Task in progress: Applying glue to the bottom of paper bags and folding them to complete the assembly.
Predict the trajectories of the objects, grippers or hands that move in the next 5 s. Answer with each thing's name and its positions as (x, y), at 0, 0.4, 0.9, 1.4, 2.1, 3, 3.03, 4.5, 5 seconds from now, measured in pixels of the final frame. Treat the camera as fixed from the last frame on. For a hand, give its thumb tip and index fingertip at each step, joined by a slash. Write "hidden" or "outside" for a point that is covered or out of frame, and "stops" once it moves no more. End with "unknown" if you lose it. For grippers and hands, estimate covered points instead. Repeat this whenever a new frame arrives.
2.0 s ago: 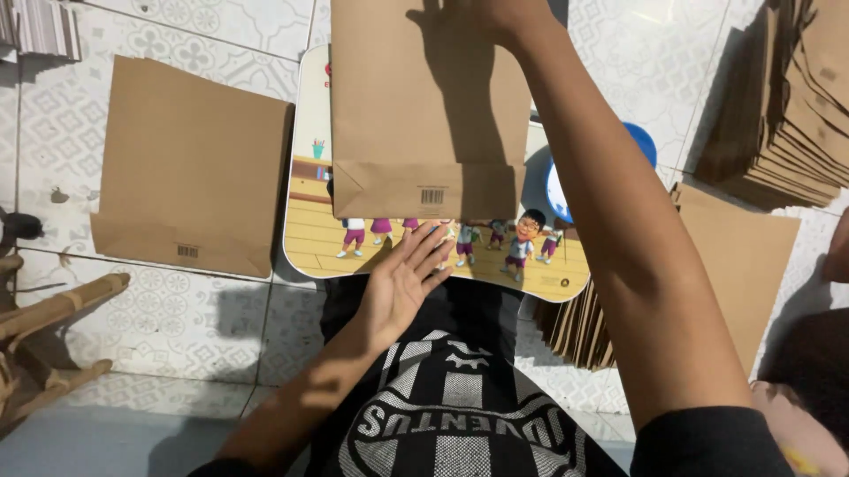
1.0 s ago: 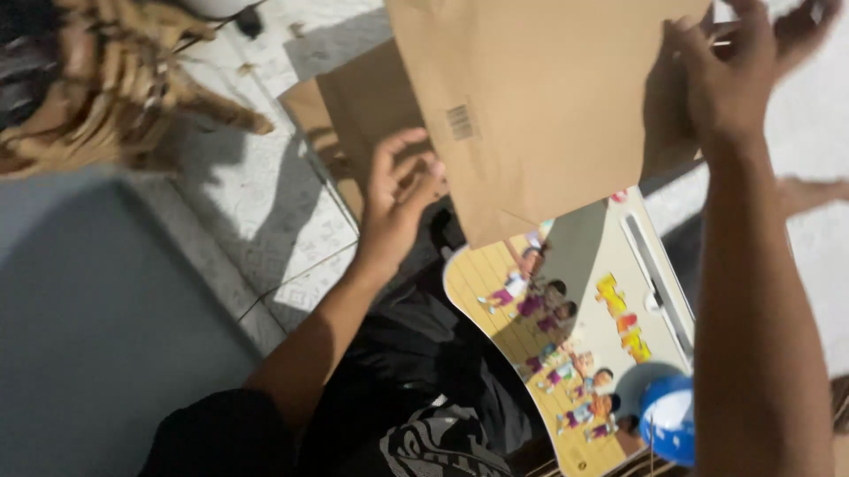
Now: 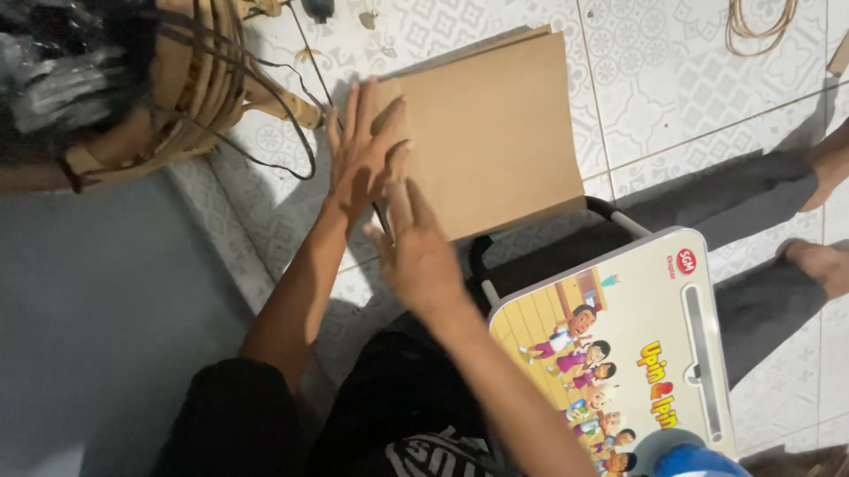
brown paper bag: (475, 139) (469, 154) (463, 149) (467, 152) (720, 282) stops
left hand: (412, 146)/(402, 99) (407, 146)/(398, 100) (401, 136)/(390, 95) (381, 129)/(390, 98) (387, 124)/(391, 87) (720, 204)/(775, 198) (780, 250)/(844, 254) outside outside
right hand: (371, 235)/(394, 180) (371, 245)/(393, 196) (389, 240)/(395, 199) (355, 256)/(386, 206) (360, 280)/(393, 226) outside outside outside outside

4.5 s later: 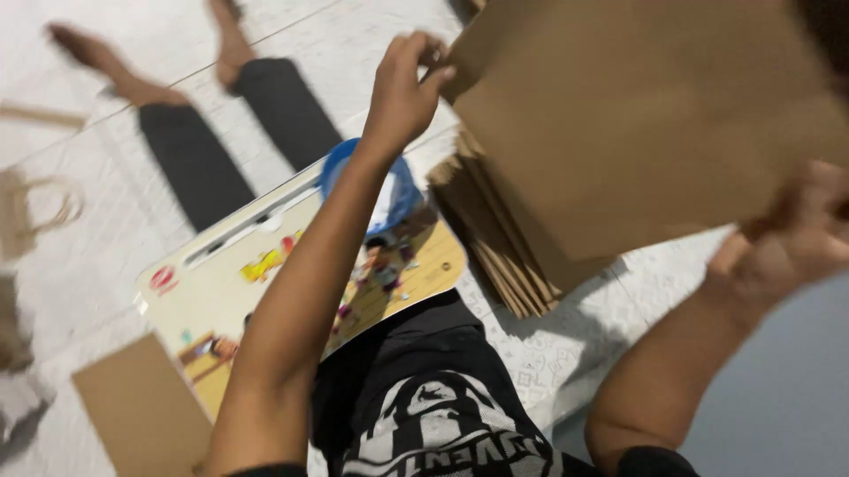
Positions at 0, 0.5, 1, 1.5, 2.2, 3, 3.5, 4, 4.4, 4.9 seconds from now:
brown paper bag: (643, 113) (151, 328) (202, 308) (212, 294) (233, 299) (233, 295) (239, 274) (228, 275) stops
thin glue applicator stick: hidden hidden (373, 229) (373, 229) (373, 229) (373, 229) (373, 229) (396, 213) (388, 216) (385, 198)
left hand: (449, 75)/(443, 57) (157, 155)/(132, 139) (111, 288)/(62, 268) (234, 373)/(234, 370) (281, 387)/(253, 355) (294, 369)/(272, 344) (286, 349)/(263, 322) (265, 337)/(253, 320) stops
right hand: (821, 168)/(816, 202) outside (218, 428)/(193, 425) (343, 303)/(333, 306) (355, 323)/(352, 310) (343, 352)/(303, 286) (417, 250)/(417, 240) (408, 220)/(432, 191) (413, 218)/(408, 210) (427, 197)/(409, 202)

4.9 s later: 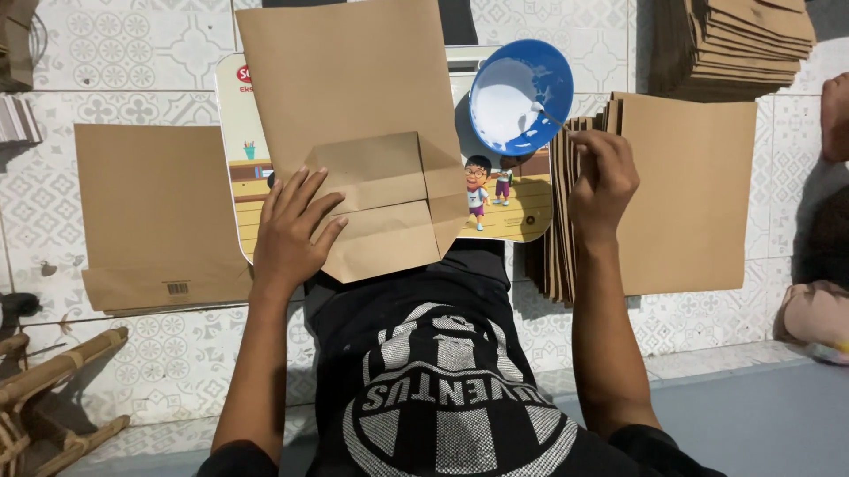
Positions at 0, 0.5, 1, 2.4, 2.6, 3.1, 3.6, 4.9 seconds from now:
thin glue applicator stick: (557, 119) (551, 113) (552, 116) (542, 139) (543, 138) (454, 170) stops
right hand: (585, 139)/(570, 136) (588, 133)/(568, 128) (579, 128)/(561, 132) (562, 147)/(561, 147) (593, 152)/(589, 145) (493, 179)/(488, 172) (485, 183)/(480, 181) (482, 178)/(477, 176)

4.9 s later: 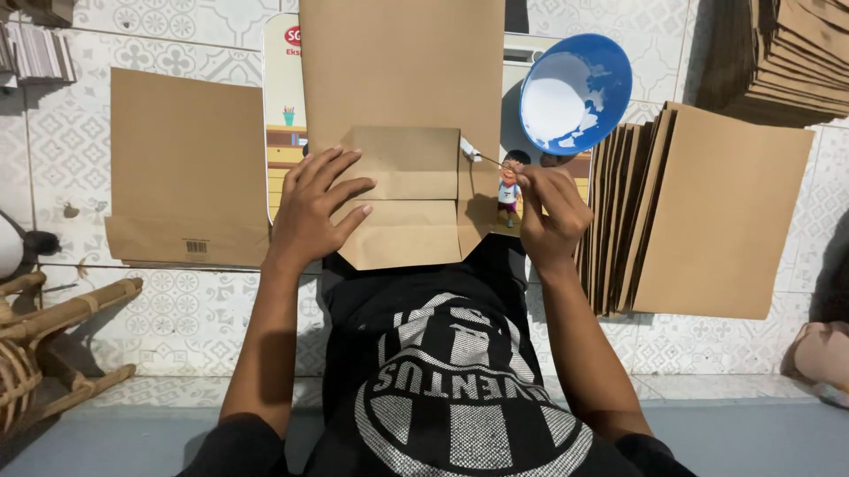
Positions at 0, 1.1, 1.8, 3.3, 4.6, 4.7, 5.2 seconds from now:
thin glue applicator stick: (496, 164) (519, 184) (406, 188) (370, 149) (328, 185) (338, 177) (366, 153)
left hand: (373, 206)/(372, 184) (373, 203)/(371, 181) (334, 185)/(314, 162) (339, 184)/(321, 163) (346, 189)/(321, 163) stops
right hand: (522, 171)/(517, 168) (544, 189)/(539, 187) (441, 198)/(445, 195) (394, 157)/(395, 161) (350, 196)/(350, 198) (359, 188)/(362, 192) (387, 169)/(388, 172)

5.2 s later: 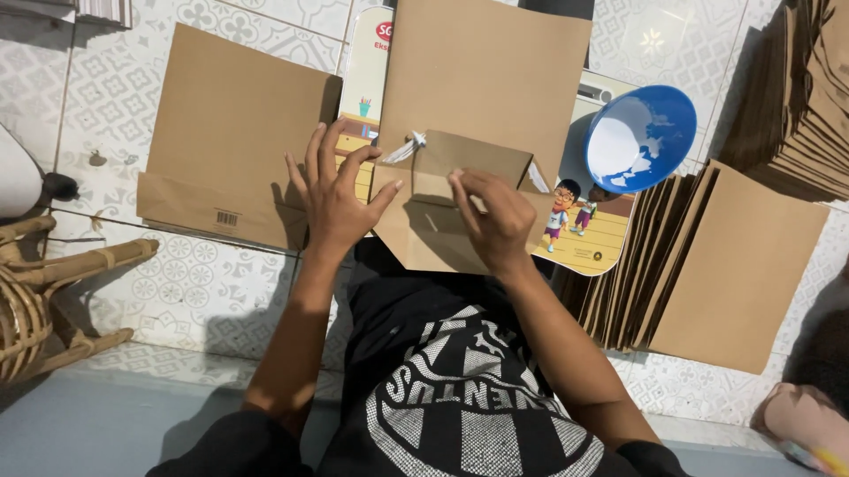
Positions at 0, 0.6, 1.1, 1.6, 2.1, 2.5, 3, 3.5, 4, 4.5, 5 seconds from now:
brown paper bag: (479, 129) (478, 130) (478, 128) (476, 127) (469, 125) (460, 127) stops
thin glue applicator stick: (436, 156) (419, 174) (418, 173) (431, 173) (575, 195) (575, 195) (573, 196) (575, 189) (575, 202) (572, 195) (588, 217)
right hand: (454, 175)/(455, 179) (436, 189)/(438, 191) (438, 183)/(440, 185) (449, 184)/(449, 188) (597, 214)/(592, 219) (592, 211)/(592, 216) (587, 210)/(587, 217) (586, 195)/(583, 203) (590, 215)/(588, 219) (583, 205)/(582, 211) (606, 229)/(603, 235)

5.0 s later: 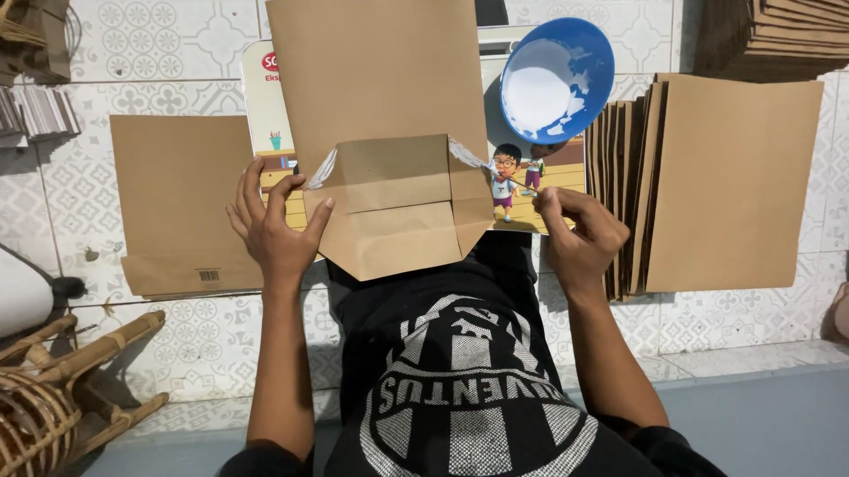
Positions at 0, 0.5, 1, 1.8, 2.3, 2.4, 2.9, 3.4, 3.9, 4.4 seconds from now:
brown paper bag: (382, 130) (385, 130) (383, 128) (380, 124) (385, 121) (387, 127) (391, 129) (396, 132) (404, 136) (398, 134)
thin glue applicator stick: (516, 183) (512, 179) (512, 172) (558, 119) (549, 142) stops
left hand: (335, 198)/(304, 180) (335, 198)/(305, 181) (336, 198)/(304, 181) (335, 195)/(303, 176) (326, 203)/(308, 174) (328, 208)/(311, 178) (334, 212)/(313, 189) (335, 214)/(327, 202) (327, 208)/(322, 216) (330, 202)/(323, 204)
right hand: (549, 187)/(548, 194) (543, 176)/(543, 183) (547, 171)/(544, 180) (576, 131)/(598, 115) (509, 191)/(515, 182) (487, 189)/(495, 160) (480, 193)/(481, 161) (451, 197)/(460, 185) (288, 170)/(283, 129) (352, 185)/(352, 129)

